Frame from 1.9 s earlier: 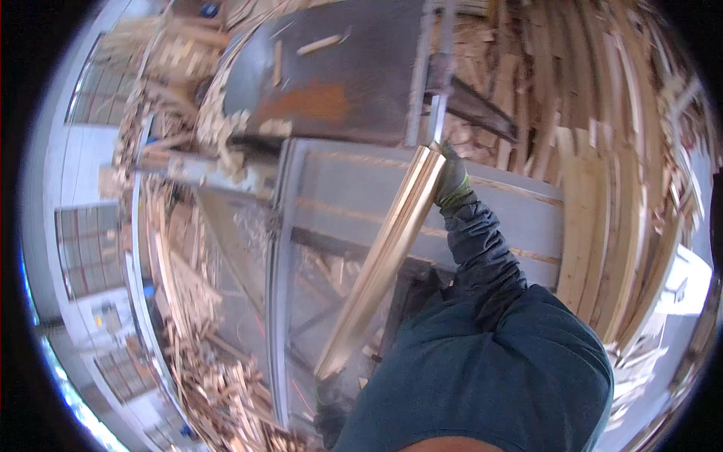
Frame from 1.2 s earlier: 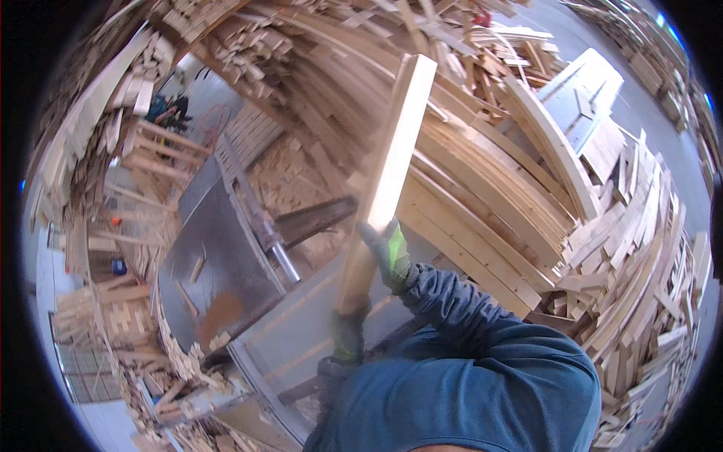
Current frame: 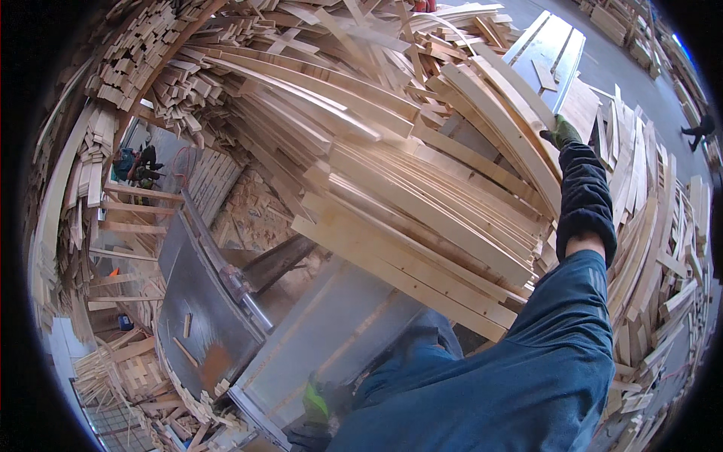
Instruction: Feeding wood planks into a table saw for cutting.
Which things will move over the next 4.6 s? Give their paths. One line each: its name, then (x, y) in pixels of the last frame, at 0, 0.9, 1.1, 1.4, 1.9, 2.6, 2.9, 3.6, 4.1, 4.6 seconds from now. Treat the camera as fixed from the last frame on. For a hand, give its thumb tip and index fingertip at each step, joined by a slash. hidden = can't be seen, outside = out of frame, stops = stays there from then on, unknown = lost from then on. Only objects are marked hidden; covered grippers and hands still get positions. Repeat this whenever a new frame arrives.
bundle of pale wood slats: (524, 98) (499, 149) stops
bundle of pale wood slats with small knots: hidden (216, 423) (219, 428) (221, 428) (204, 414) (180, 403) (173, 415) (180, 418) (186, 413) (195, 402)
left hand: (333, 382)/(322, 372) (218, 425)/(208, 406) (234, 427)/(220, 412) (244, 424)/(231, 411) (219, 420)/(220, 399) (200, 416)/(196, 405) (196, 420)/(185, 403) (225, 425)/(205, 406) (244, 420)/(228, 399) (256, 412)/(236, 393)
right hand: (546, 131)/(557, 117) (408, 289)/(422, 265) (408, 293)/(421, 271) (409, 293)/(420, 278) (290, 396)/(296, 376) (236, 429)/(236, 418) (162, 424)/(155, 406) (176, 442)/(173, 429) (186, 451)/(174, 436) (199, 438)/(186, 424)

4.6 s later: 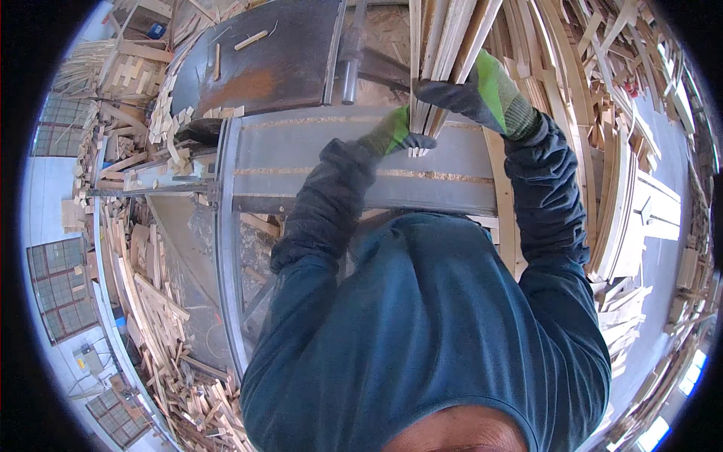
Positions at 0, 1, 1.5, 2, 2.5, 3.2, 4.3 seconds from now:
bundle of pale wood slats with small knots: (443, 62) (479, 40) (471, 41) (464, 63) (492, 44) (321, 126) (232, 165)
grey sliding saw table with fence: (378, 160) (378, 160) (378, 160) (378, 160) (378, 160) (378, 160) (296, 143)
left hand: (437, 149)/(437, 112) (463, 150)/(458, 113) (459, 139)/(460, 126) (446, 146)/(446, 111) (467, 148)/(454, 104) (323, 213)/(293, 206) (224, 254)/(230, 249)
right hand: (429, 84)/(430, 56) (477, 83)/(467, 60) (462, 52)/(428, 49) (414, 92)/(422, 66) (450, 70)/(449, 53) (314, 144)/(317, 145) (228, 139)/(239, 148)

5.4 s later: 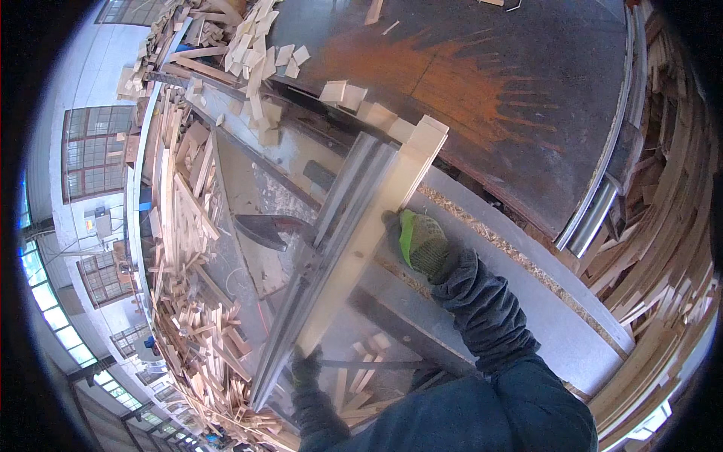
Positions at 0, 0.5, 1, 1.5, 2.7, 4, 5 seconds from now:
bundle of pale wood slats with small knots: (368, 232) (367, 231) (360, 228) (363, 226) (362, 226) (338, 243) (372, 289)
grey sliding saw table with fence: (474, 260) (474, 260) (471, 254) (472, 255) (476, 261) (468, 279) (511, 245)
left hand: (299, 344)/(309, 338) (300, 345)/(307, 339) (300, 340)/(303, 334) (294, 341)/(298, 335) (293, 342)/(298, 336) (277, 348)/(287, 343) (328, 447)/(320, 433)
right hand: (390, 214)/(397, 224) (389, 218)/(399, 227) (390, 222)/(395, 219) (384, 217)/(395, 223) (381, 218)/(394, 226) (365, 219)/(380, 233) (382, 422)/(378, 395)

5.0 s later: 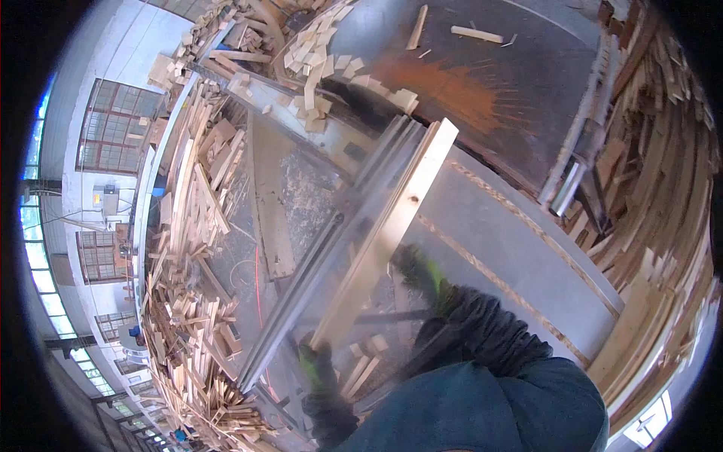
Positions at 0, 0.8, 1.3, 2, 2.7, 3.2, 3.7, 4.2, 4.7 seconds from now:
bundle of pale wood slats with small knots: (384, 232) (669, 350) (648, 411) (640, 404) stops
bundle of wide pale wood planks: hidden (594, 324) (594, 324) (662, 381) (621, 348) (610, 336) (611, 327) (664, 325) (648, 380)
left hand: (331, 344)/(324, 335) (597, 417)/(607, 392) (598, 413)/(612, 392) (657, 402)/(660, 383) (624, 362)/(627, 331) (615, 351)/(619, 324) (615, 350)/(619, 321) (667, 349)/(669, 326) (659, 393)/(667, 362)

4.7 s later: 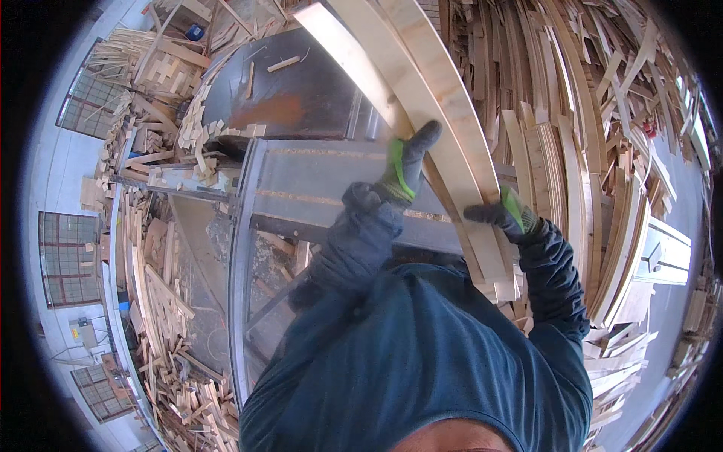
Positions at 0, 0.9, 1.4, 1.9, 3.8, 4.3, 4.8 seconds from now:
bundle of wide pale wood planks: (435, 136) (379, 80) (492, 68) (537, 83) (464, 59) (410, 50) (483, 125)
single thin tan wood plank: hidden hidden hidden hidden (597, 110) (607, 152) hidden
left hand: (442, 126)/(444, 115) (445, 146)/(435, 100) (488, 125)/(484, 105) (533, 150)/(519, 111) (491, 165)/(494, 134) (475, 141)/(459, 110) (504, 178)/(492, 144)
right hand: (477, 213)/(470, 196) (427, 195)/(466, 134) (526, 170)/(529, 122) (519, 177)/(530, 118) (591, 160)/(571, 144) (612, 164)/(615, 165) (534, 37)/(515, 59)

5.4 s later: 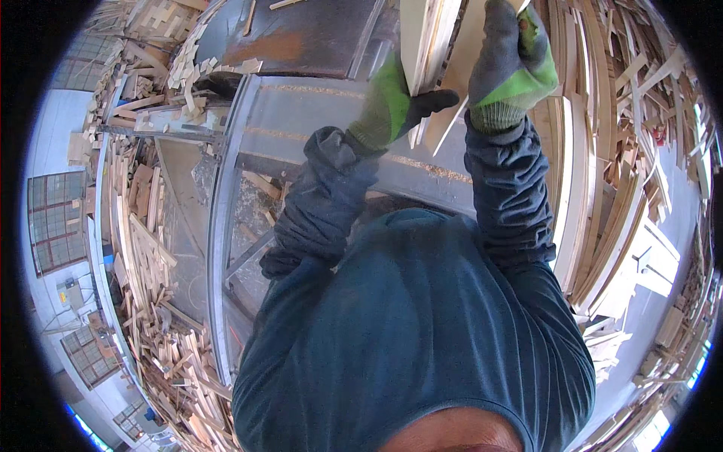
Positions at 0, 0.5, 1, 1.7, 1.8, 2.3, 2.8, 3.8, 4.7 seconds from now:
bundle of wide pale wood planks: (435, 51) (396, 32) (379, 30) (392, 29) (387, 25) (389, 18) outside (355, 42) (210, 139)
left hand: (461, 102)/(438, 54) (418, 82)/(406, 33) (404, 128)/(401, 98) (403, 118)/(404, 90) (401, 116)/(400, 82) (401, 115)/(401, 85) (397, 110)/(402, 78) (322, 169)/(299, 152) (193, 219)/(202, 215)
right hand: (507, 7)/outside (390, 21)/outside (306, 24)/outside (299, 23)/outside (290, 21)/outside (295, 9)/outside outside (342, 54)/(346, 49) (211, 121)/(215, 128)

